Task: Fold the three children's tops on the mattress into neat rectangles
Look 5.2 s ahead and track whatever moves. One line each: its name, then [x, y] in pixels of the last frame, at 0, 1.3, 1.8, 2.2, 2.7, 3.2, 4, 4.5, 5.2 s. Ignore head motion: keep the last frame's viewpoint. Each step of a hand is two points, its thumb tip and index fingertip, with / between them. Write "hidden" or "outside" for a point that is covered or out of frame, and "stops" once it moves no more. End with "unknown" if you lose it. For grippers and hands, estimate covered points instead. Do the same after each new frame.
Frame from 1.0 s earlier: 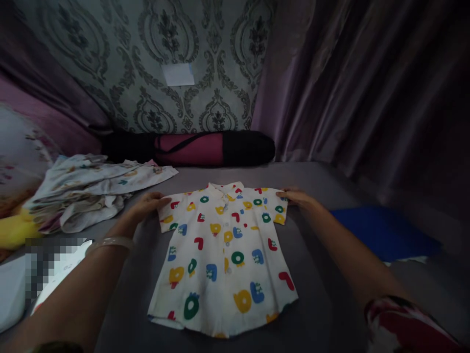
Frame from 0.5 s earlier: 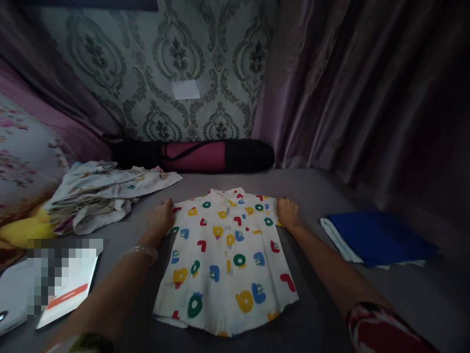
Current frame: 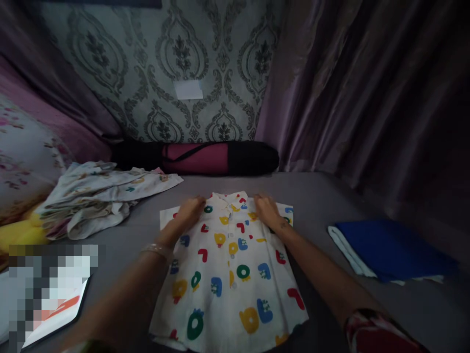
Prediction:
left hand: [208, 204]/[211, 206] [220, 206]/[218, 198] [216, 209]/[212, 198] [168, 259]/[164, 258] [172, 293]/[164, 292] [175, 296]/[176, 275] [204, 281]/[208, 272] [205, 259]/[200, 238] [197, 271]/[201, 249]
right hand: [259, 204]/[254, 201] [246, 205]/[249, 196] [262, 204]/[260, 198] [289, 259]/[298, 276] [288, 284]/[297, 295] [285, 281]/[280, 266] [265, 277]/[257, 263] [244, 251]/[243, 231] [260, 285]/[252, 254]

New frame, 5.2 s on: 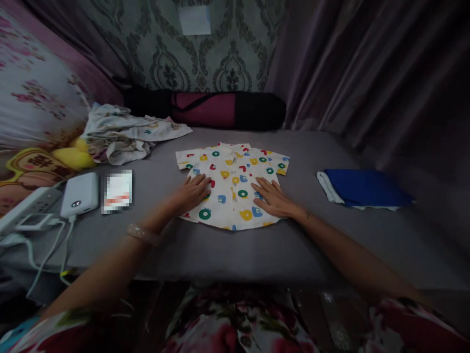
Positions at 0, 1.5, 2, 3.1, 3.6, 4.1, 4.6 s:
left hand: [209, 190]/[211, 180] [233, 224]/[239, 207] [231, 220]/[237, 207] [295, 168]/[289, 164] [287, 161]/[287, 162] [261, 145]/[261, 145] [238, 148]/[239, 151]
right hand: [255, 200]/[252, 185] [256, 228]/[244, 232] [280, 181]/[276, 184] [276, 199]/[278, 200] [274, 204]/[275, 205] [272, 204]/[273, 203] [270, 217]/[259, 211]

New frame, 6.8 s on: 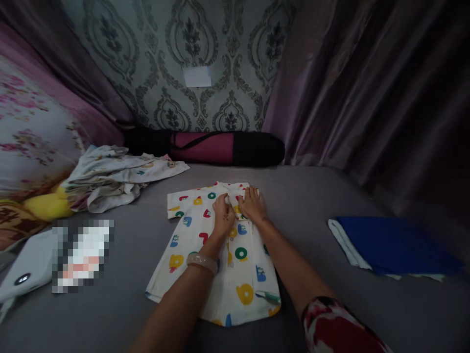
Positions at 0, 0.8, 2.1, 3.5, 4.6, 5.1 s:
left hand: [228, 206]/[229, 194] [225, 202]/[223, 193] [230, 204]/[229, 195] [181, 312]/[188, 273] unknown
right hand: [240, 196]/[247, 187] [228, 199]/[232, 190] [240, 245]/[244, 225] [229, 223]/[231, 207] [171, 209]/[171, 201] [192, 193]/[191, 193]

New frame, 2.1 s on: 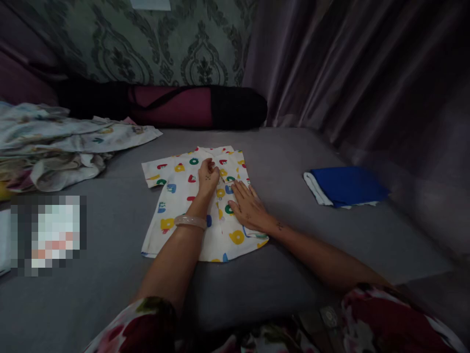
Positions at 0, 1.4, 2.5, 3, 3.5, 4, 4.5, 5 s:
white child's shirt with colorful letters: [210, 203] [210, 203] [214, 206] [210, 207] [220, 204] stops
left hand: [216, 167]/[213, 159] [183, 260]/[184, 230] unknown
right hand: [230, 202]/[232, 185] [218, 185]/[218, 171] [151, 179]/[150, 171] [172, 158]/[172, 159] [206, 161]/[209, 153] [213, 157]/[209, 156] [195, 152]/[194, 152] [192, 150]/[192, 152]

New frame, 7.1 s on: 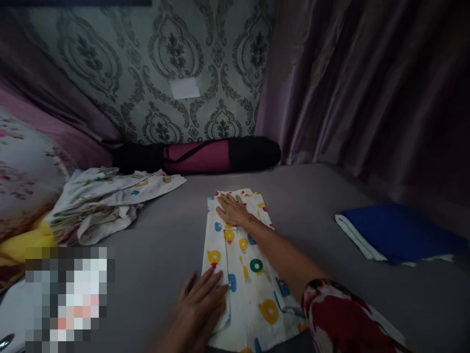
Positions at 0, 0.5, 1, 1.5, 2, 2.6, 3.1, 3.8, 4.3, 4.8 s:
left hand: [221, 304]/[229, 287] [222, 310]/[228, 290] [219, 312]/[226, 291] [183, 271]/[191, 264] [177, 269]/[183, 263] [181, 270]/[183, 263] [163, 264]/[168, 254] [186, 235]/[193, 232] [227, 304]/[230, 273] [228, 350]/[230, 298]
right hand: [217, 208]/[217, 197] [233, 202]/[236, 193] [206, 214]/[206, 203] [203, 227]/[206, 212] [199, 255]/[206, 232] [181, 315]/[192, 274] unknown

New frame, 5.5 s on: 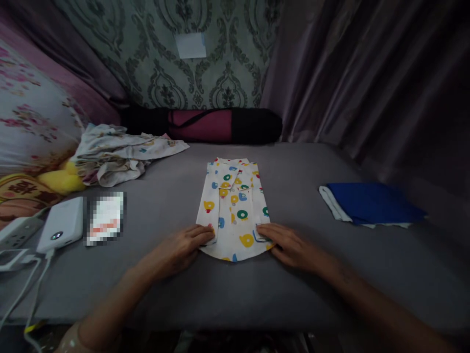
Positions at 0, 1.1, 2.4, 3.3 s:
white child's shirt with colorful letters: [234, 207] [233, 193] stops
left hand: [193, 247]/[216, 236] [204, 211]/[201, 211] [221, 213]/[215, 198] [220, 215]/[218, 200]
right hand: [273, 245]/[256, 231] [266, 214]/[264, 204] [246, 217]/[240, 201] [222, 178]/[226, 169]

